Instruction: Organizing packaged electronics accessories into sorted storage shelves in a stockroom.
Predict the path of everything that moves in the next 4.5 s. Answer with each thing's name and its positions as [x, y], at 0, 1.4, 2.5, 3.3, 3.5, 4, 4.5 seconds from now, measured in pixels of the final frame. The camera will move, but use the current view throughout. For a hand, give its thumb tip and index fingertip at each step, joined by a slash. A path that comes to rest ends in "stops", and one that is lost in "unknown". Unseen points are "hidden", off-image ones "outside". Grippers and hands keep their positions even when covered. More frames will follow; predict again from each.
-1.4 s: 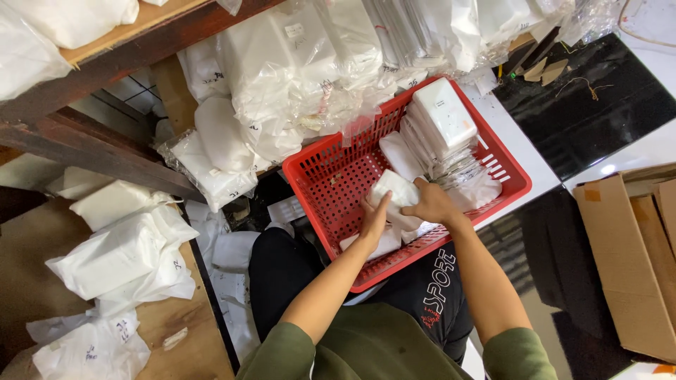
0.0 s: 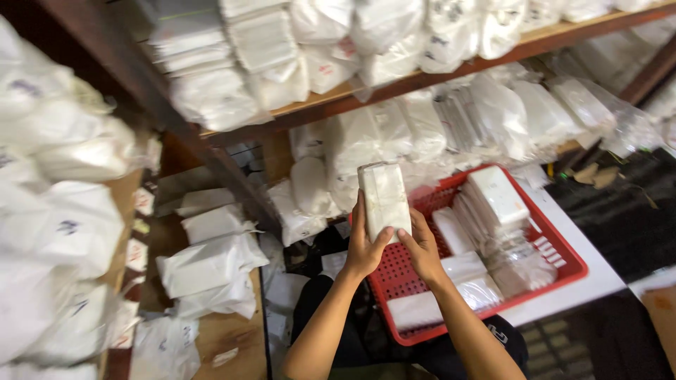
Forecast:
white wrapped packet marked with a question mark: [384, 201] [210, 41] [196, 9] [160, 11] stops
left hand: [394, 229]/[363, 191] [184, 98]/[106, 37] [182, 59]/[117, 22] [375, 193]/[367, 166] [402, 211]/[395, 187] [448, 262]/[435, 238] [455, 269]/[442, 242]
right hand: [399, 229]/[400, 207] [208, 95]/[216, 60] [194, 64]/[176, 12] [381, 193]/[376, 168] [406, 212]/[405, 188] [443, 258]/[440, 230] [447, 248]/[442, 226]

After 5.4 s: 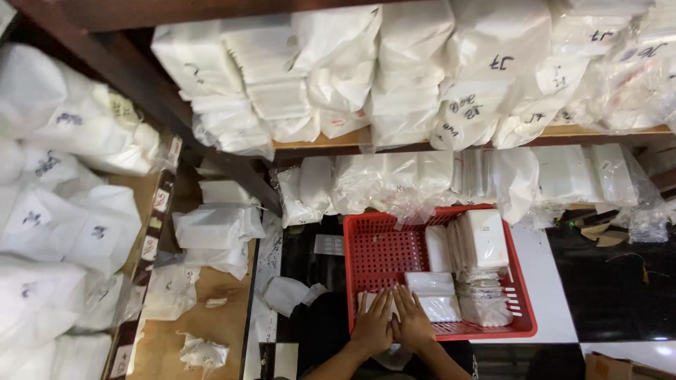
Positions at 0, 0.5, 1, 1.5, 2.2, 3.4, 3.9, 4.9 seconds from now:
white wrapped packet marked with a question mark: [196, 60] [196, 60] [196, 60] [196, 60] [196, 60] [196, 17] [202, 10] [215, 17]
stack of flat white packets in clear plastic: [229, 123] [229, 123] [229, 123] [229, 123] [236, 76] [192, 68] hidden hidden
left hand: [392, 323]/[390, 292] [313, 266]/[308, 235] [230, 231]/[195, 208] [247, 182]/[227, 140] [248, 140]/[219, 93] [223, 83]/[218, 68] [255, 94]/[225, 42] [248, 46]/[236, 9]
right hand: [392, 317]/[393, 286] [317, 262]/[306, 235] [228, 233]/[210, 208] [235, 174]/[217, 148] [252, 136]/[246, 107] [206, 77]/[192, 39] [203, 83]/[190, 43] [198, 131]/[185, 100]

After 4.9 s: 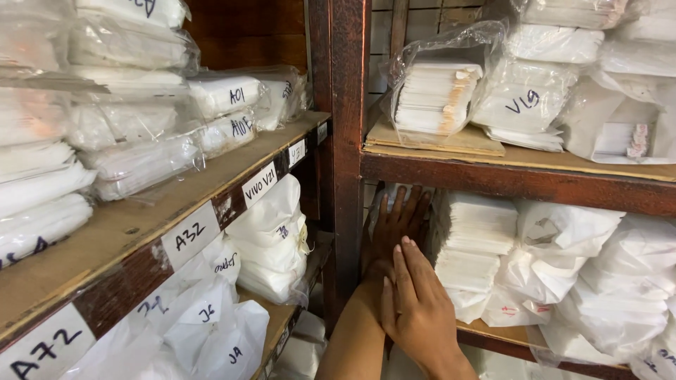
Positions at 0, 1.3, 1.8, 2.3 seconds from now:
white wrapped packet marked with a question mark: [402, 195] [389, 190] [404, 192] [428, 195]
left hand: [417, 221]/[427, 194] [427, 211]/[426, 182] [427, 238]/[423, 202] [448, 368]/[428, 314]
right hand: [390, 279]/[398, 248] [436, 304]/[446, 271] [430, 321]/[437, 283] outside/[515, 369]

